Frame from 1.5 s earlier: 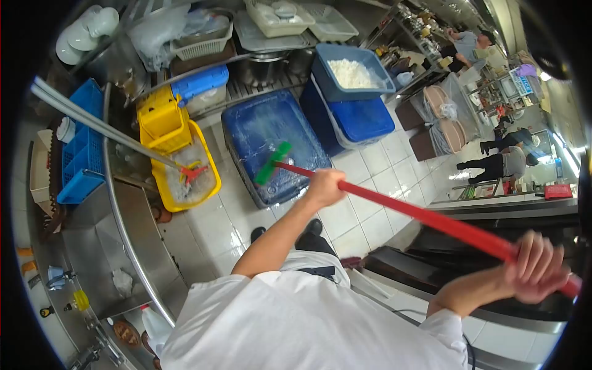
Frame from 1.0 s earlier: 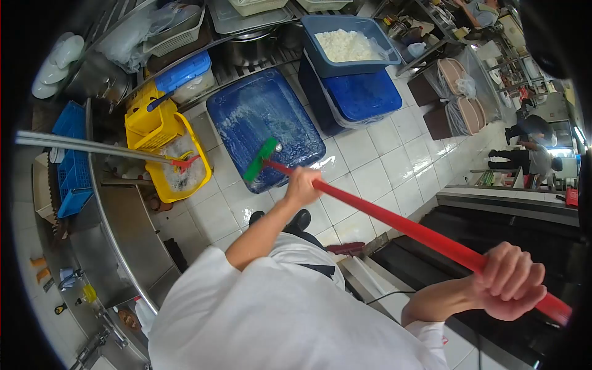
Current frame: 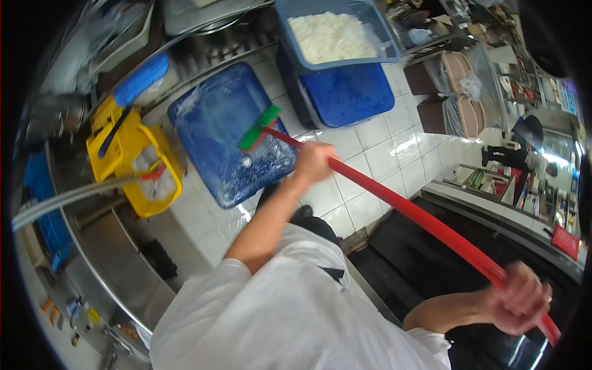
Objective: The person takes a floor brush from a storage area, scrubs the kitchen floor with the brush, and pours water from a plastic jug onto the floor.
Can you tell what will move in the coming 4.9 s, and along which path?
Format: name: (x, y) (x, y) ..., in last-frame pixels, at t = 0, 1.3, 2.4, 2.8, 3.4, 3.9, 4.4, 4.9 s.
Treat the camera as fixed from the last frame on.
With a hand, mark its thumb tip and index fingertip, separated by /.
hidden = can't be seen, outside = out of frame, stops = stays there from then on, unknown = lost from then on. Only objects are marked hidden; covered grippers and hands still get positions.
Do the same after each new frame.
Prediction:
red-handled floor brush with green head: (384, 194) (397, 125) (450, 51) (465, 73) (422, 100) (382, 147) outside (113, 342)
left hand: (338, 160)/(329, 161) (283, 114)/(279, 118) (354, 71)/(354, 76) (366, 99)/(370, 104) (325, 136)/(330, 143) (282, 163)/(272, 171) (326, 258)/(317, 266) (325, 292)/(324, 293)
right hand: (543, 311)/(528, 315) (493, 146)/(491, 152) (520, 41)/(517, 47) (528, 65)/(524, 68) (507, 76)/(502, 77) (529, 141)/(517, 137) unknown

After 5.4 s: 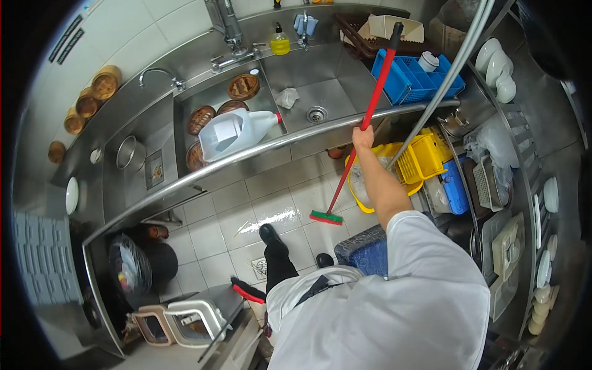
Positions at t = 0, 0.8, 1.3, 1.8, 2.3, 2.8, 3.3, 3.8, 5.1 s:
cut-open translucent plastic jug with red cap: (236, 132) (236, 132) (237, 123) (229, 130) (231, 94) (341, 219) (362, 305) (371, 296) (415, 286)
left hand: (272, 334)/(268, 332) (201, 181)/(204, 177) (217, 148)/(207, 143) (198, 130)/(204, 132) (203, 80)/(210, 80) (264, 127)/(268, 122) (289, 159)/(285, 142) (295, 161)/(288, 141) (272, 322)/(268, 308)
right hand: (356, 126)/(363, 127) (259, 112)/(264, 102) (248, 123)/(242, 100) (232, 122)/(243, 107) (231, 99)/(256, 89) (327, 253)/(354, 258) (356, 320)/(364, 329) (369, 308)/(376, 317) (420, 297)/(427, 302)

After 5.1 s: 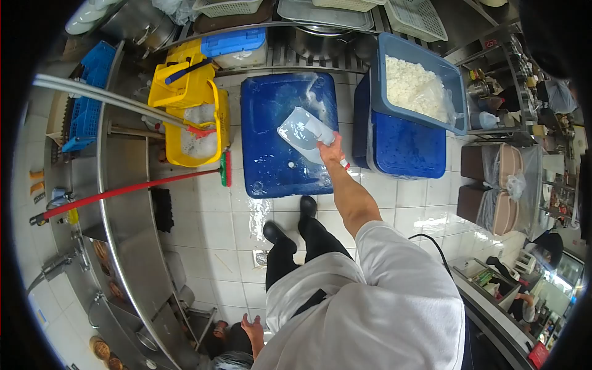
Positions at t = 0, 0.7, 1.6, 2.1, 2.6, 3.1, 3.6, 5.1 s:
red-handled floor brush with green head: (130, 189) (130, 189) (130, 189) (130, 189) (130, 189) (130, 189) (109, 176) (289, 358)
cut-open translucent plastic jug with red cap: (310, 136) (337, 189) (352, 179) (332, 178) (157, 265) (110, 285) (104, 270) (104, 270)
left hand: (258, 317)/(246, 313) (272, 333)/(263, 332) (313, 337)/(303, 338) (311, 336)/(302, 338) (265, 336)/(262, 335) (218, 335)/(216, 335) (153, 318)/(148, 315) (253, 368)/(245, 362)
right hand: (318, 143)/(336, 132) (339, 208)/(356, 194) (355, 206)/(363, 186) (333, 202)/(333, 184) (156, 320)/(155, 294) (90, 306)/(82, 298) (75, 225)/(83, 220) outside

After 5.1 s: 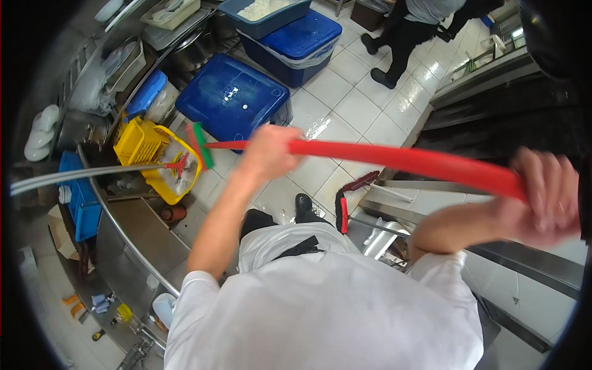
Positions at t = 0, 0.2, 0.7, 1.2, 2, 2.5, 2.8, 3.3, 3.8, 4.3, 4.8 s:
red-handled floor brush with green head: (356, 153) (402, 196) (363, 226) (349, 197) (360, 213) (355, 172) (374, 180) (367, 141) (400, 125) (427, 72) (384, 46)
left hand: (309, 151)/(294, 151) (385, 179)/(369, 180) (346, 179)/(336, 176) (332, 170)/(329, 168) (360, 155)/(358, 153) (348, 147)/(346, 144) (360, 143)/(357, 139) (359, 119)/(355, 118) (375, 94)/(373, 95) (401, 58)/(396, 59) (353, 48)/(354, 57)

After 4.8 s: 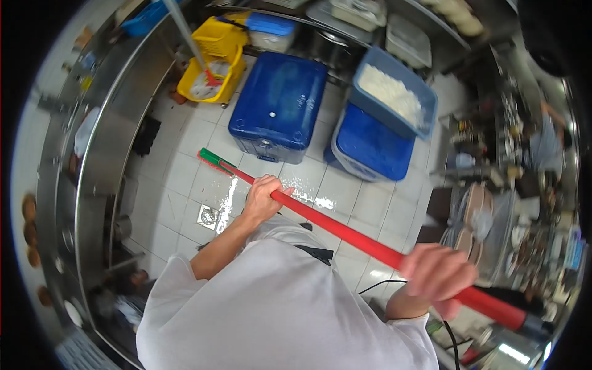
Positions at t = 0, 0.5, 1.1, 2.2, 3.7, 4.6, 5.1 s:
red-handled floor brush with green head: (338, 229) (138, 150) (145, 139) (136, 138) (130, 40) (132, 34) (138, 21)
left hand: (292, 192)/(278, 196) (187, 137)/(182, 150) (188, 123)/(187, 129) (186, 123)/(181, 126) (170, 38)/(167, 45) (170, 30)/(167, 37) (179, 18)/(178, 21)

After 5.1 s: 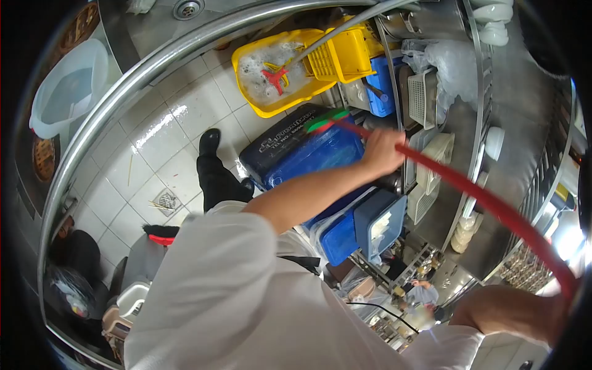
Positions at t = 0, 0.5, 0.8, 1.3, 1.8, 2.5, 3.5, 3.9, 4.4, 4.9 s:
red-handled floor brush with green head: (430, 164) (413, 161) (412, 161) (390, 148) (367, 141) (409, 228) (331, 365) outside (332, 336) (351, 326)
left hand: (404, 160)/(399, 161) (386, 160)/(375, 161) (374, 153)/(369, 155) (351, 132)/(344, 132) (333, 128)/(327, 129) (390, 211)/(384, 204) (317, 327)/(317, 325) (303, 362)/(303, 358) (315, 302)/(316, 299) (338, 293)/(337, 290)

